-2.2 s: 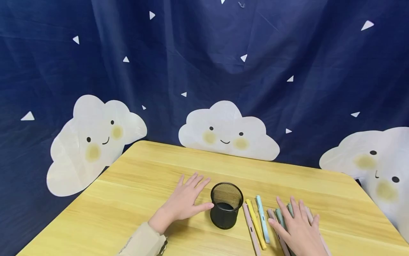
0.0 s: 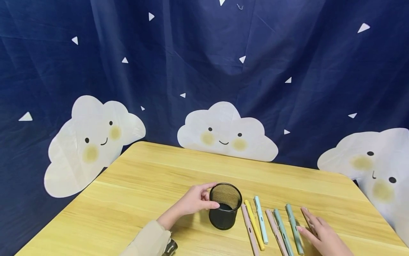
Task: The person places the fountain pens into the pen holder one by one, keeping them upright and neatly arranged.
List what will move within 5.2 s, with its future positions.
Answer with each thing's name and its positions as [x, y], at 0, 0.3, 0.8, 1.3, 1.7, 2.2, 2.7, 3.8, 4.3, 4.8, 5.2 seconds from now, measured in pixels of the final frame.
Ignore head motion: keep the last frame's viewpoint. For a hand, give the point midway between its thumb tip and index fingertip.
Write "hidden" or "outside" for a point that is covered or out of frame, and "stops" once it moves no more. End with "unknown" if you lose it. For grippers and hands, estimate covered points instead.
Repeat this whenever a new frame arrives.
pale pink fountain pen: [313, 229] [313, 229] [313, 229] [313, 229] [315, 230] [317, 231] [318, 229] [315, 225] [305, 217] [298, 211] [293, 205]
right hand: [300, 220] [304, 219] [309, 219] [308, 216] [308, 216] [309, 217] [311, 217] [309, 211] [300, 202] [291, 197] [287, 190]

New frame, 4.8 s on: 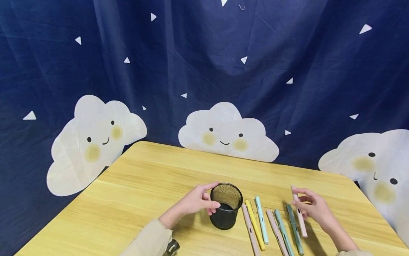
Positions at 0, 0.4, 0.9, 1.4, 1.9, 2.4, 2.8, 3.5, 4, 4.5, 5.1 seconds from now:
pale pink fountain pen: [299, 211] [294, 205] [284, 200] [272, 195] [262, 192] [254, 188] [249, 186] [240, 187] [236, 189] [234, 194] [232, 202]
right hand: [291, 197] [288, 191] [279, 186] [268, 182] [259, 179] [254, 175] [253, 171] [246, 173] [242, 176] [237, 179] [234, 182]

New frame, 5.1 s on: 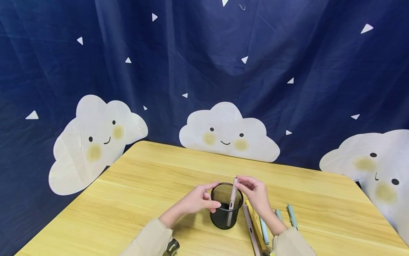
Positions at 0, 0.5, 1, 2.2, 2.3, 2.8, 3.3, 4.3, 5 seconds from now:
light teal fountain pen: [294, 222] [294, 222] [294, 222] [294, 222] [294, 222] [294, 222] [294, 222] [294, 230] [295, 230]
right hand: [235, 182] [235, 181] [240, 183] [267, 193] [268, 194] [278, 198] [285, 202] [287, 210] [287, 213]

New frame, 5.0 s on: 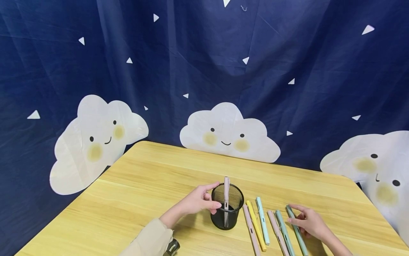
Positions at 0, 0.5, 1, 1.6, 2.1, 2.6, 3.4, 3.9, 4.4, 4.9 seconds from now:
light teal fountain pen: [297, 230] [297, 230] [298, 231] [297, 230] [297, 228] [297, 226] [290, 214] [284, 207] [277, 201] [271, 193]
right hand: [287, 214] [287, 215] [289, 216] [291, 215] [292, 213] [290, 212] [287, 200] [279, 194] [278, 187] [274, 180]

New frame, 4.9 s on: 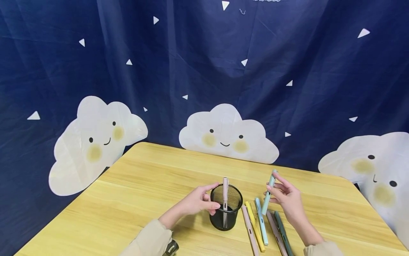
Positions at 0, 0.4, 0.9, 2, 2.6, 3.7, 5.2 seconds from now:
light teal fountain pen: [269, 193] [261, 188] [250, 187] [238, 193] [235, 198] [234, 201] [228, 202]
right hand: [272, 181] [263, 176] [252, 175] [239, 182] [238, 183] [236, 184] [253, 191]

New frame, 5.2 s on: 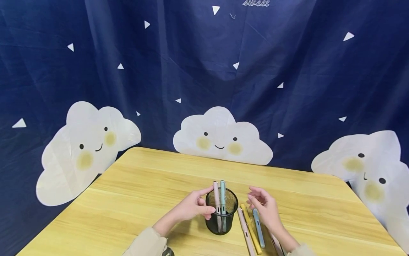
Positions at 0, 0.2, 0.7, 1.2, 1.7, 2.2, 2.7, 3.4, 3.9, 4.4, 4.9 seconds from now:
right hand: [248, 193] [252, 194] [258, 199] [263, 201] [266, 207] [269, 210] [272, 214] [274, 218] [274, 220] [274, 219] [271, 219]

